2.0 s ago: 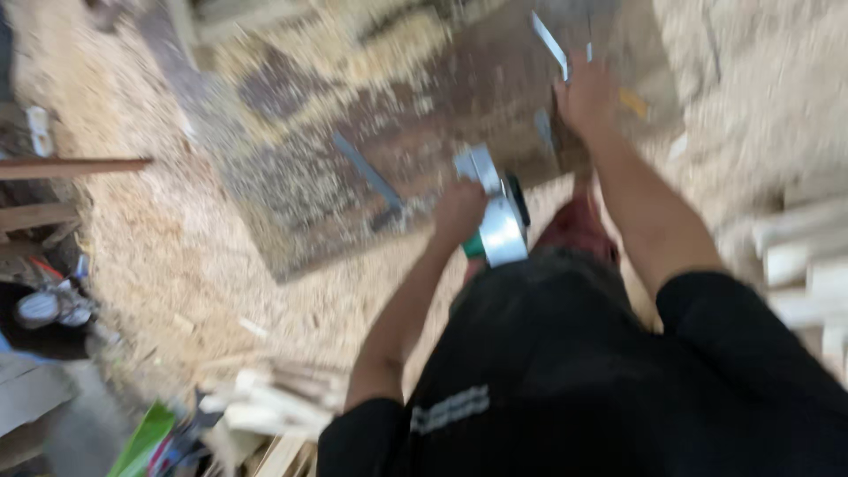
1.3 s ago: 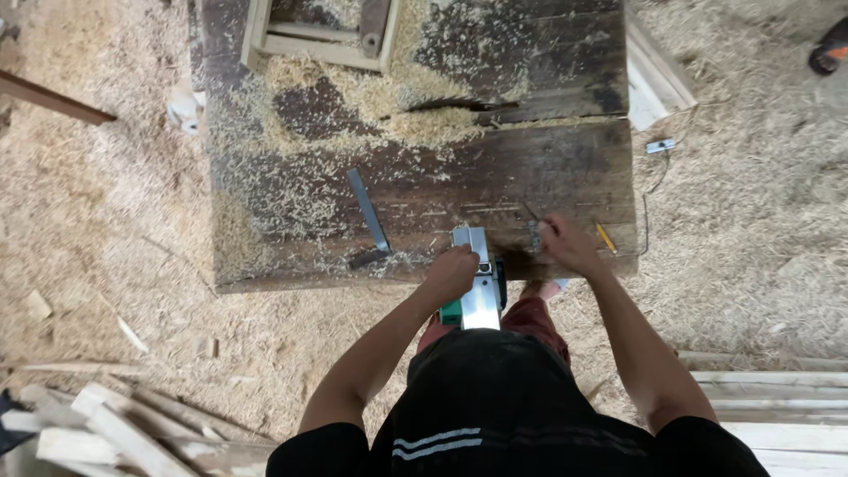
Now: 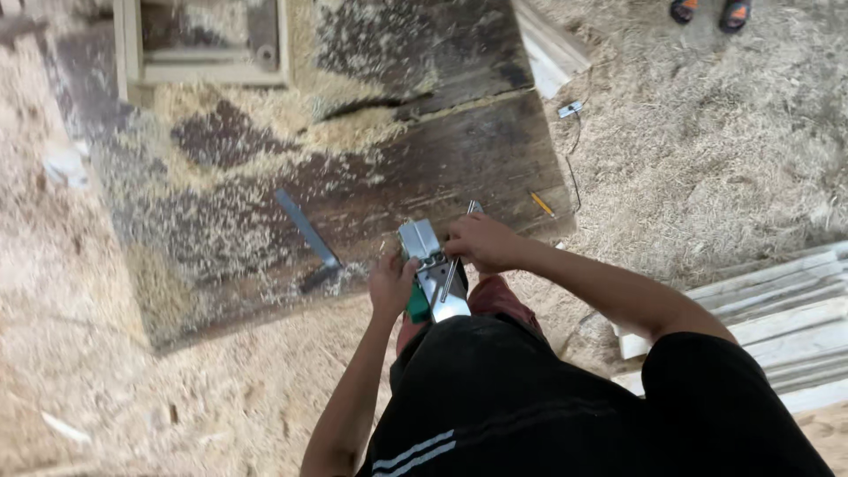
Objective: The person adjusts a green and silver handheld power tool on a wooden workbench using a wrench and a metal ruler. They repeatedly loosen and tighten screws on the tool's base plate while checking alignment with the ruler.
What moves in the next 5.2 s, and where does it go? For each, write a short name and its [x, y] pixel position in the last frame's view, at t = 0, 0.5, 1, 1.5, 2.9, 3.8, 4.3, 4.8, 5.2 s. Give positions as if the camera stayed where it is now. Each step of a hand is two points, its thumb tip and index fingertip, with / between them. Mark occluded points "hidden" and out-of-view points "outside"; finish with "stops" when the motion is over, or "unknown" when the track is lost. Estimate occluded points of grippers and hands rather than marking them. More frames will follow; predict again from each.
metal T-handle socket wrench: [457, 252] [451, 262] [443, 251] [439, 251] [447, 253] [433, 244] [444, 257] [443, 249] [429, 246]
left hand: [415, 261]/[405, 256] [424, 267]/[401, 259] [431, 261]/[406, 253] [432, 258]/[406, 248] stops
right hand: [463, 263]/[456, 261] [461, 260]/[454, 270] [455, 258]/[447, 265] [434, 246]/[439, 252] [450, 261]/[447, 262] [437, 263]/[433, 263] [448, 263]/[442, 264] [449, 254]/[441, 263] [426, 257]/[424, 256]

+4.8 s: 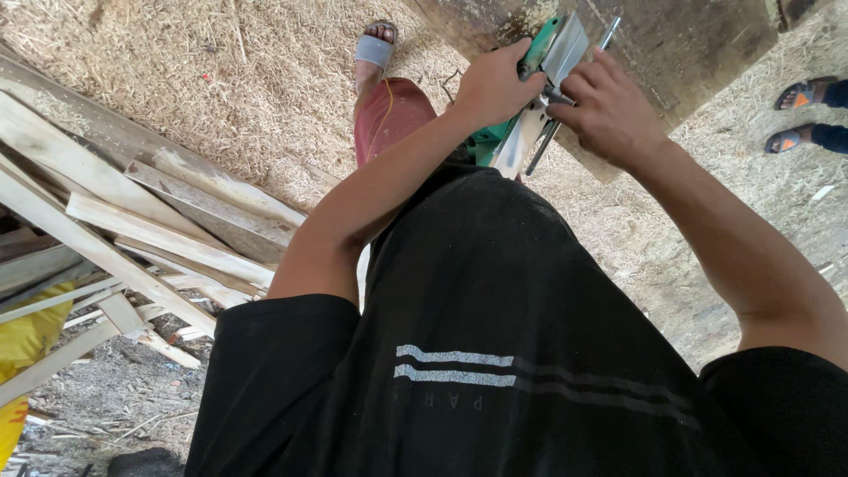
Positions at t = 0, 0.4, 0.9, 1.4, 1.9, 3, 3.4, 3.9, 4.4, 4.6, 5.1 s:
green and silver electric planer: [538, 97] [540, 100] [523, 94] [514, 104] [518, 88] [528, 101] [530, 109] [523, 102] [518, 104] [516, 105] [486, 111]
metal T-handle socket wrench: [571, 97] [594, 87] [545, 114] [539, 84] [552, 87] [535, 102] [530, 113] [519, 117] [524, 109] [526, 102] [567, 97]
left hand: [541, 77]/[525, 36] [539, 79]/[522, 35] [531, 87]/[524, 47] [518, 86]/[502, 55] [524, 79]/[508, 38] [534, 88]/[526, 54] [534, 94]/[521, 50] [525, 100]/[509, 45] [525, 102]/[508, 47] [527, 112]/[505, 51] [486, 100]/[478, 65]
right hand: [569, 109]/[550, 107] [577, 95]/[570, 88] [555, 126]/[542, 117] [535, 95]/[532, 96] [538, 97]/[554, 71] [539, 109]/[546, 88] [537, 110]/[543, 104] [522, 117]/[531, 117] [523, 110]/[531, 114] [524, 109]/[529, 118] [544, 106]/[540, 108]

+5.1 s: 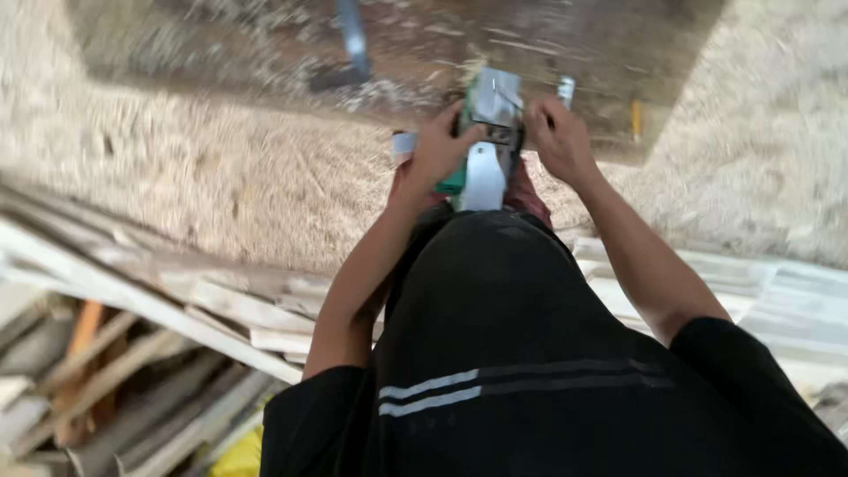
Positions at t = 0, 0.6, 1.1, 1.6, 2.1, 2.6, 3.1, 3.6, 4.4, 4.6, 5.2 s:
green and silver electric planer: [488, 139] [484, 122] [484, 137] [513, 95] [499, 140] [503, 153] [515, 151] [510, 162] stops
metal T-handle socket wrench: [527, 109] [629, 58] [715, 15] [715, 15] [715, 15] hidden hidden hidden hidden hidden hidden
left hand: [480, 132]/[466, 105] [466, 110]/[455, 80] [484, 111]/[472, 85] [517, 80]/[500, 73] [506, 121]/[505, 115] [497, 135]/[486, 108] [505, 143]/[505, 134] [507, 144]/[503, 142] [507, 143]/[496, 138] [497, 137]/[491, 133] [508, 148]/[501, 147]
right hand: [534, 114]/[535, 115] [527, 116]/[529, 96] [523, 118]/[520, 112] [554, 84]/[553, 66] [544, 124]/[536, 118] [540, 144]/[536, 135] [543, 133]/[533, 138] [524, 153]/[533, 156] [535, 149]/[536, 146] [536, 152]/[533, 148] [532, 159]/[529, 147]

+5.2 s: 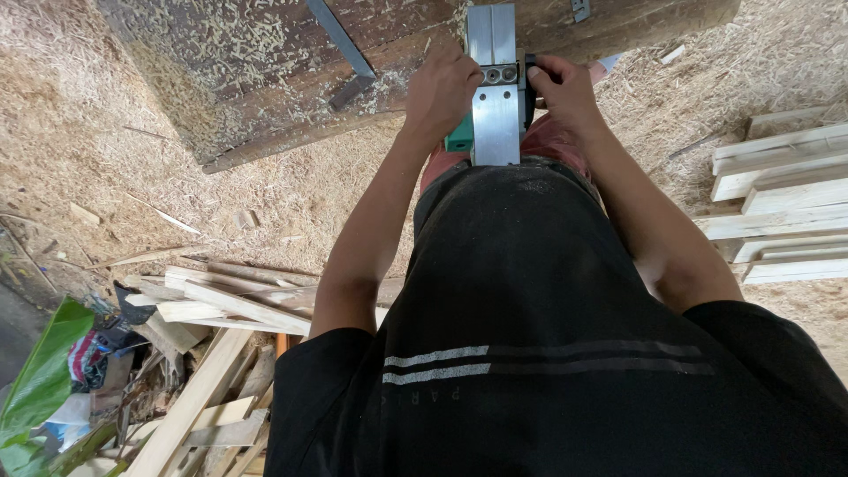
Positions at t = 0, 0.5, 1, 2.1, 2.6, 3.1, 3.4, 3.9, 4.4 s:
small slotted metal blade plate: [580, 8] [580, 8] [580, 8] [526, 21] [514, 60] [511, 61] [509, 66] [501, 68] [498, 70]
left hand: [480, 75]/[474, 78] [467, 81]/[464, 77] [372, 63]/[365, 59] [509, 20]/[509, 21] [459, 80]/[457, 72] [465, 83]/[460, 78] [465, 84]/[458, 80] [467, 86]/[463, 82] [470, 84]/[467, 78]
right hand: [531, 72]/[533, 60] [530, 75]/[531, 57] [556, 49]/[563, 39] [550, 28]/[546, 23] [542, 51]/[543, 48] [539, 58]/[538, 56] [537, 60]/[537, 59] [532, 63]/[533, 61] [527, 64]/[528, 62]

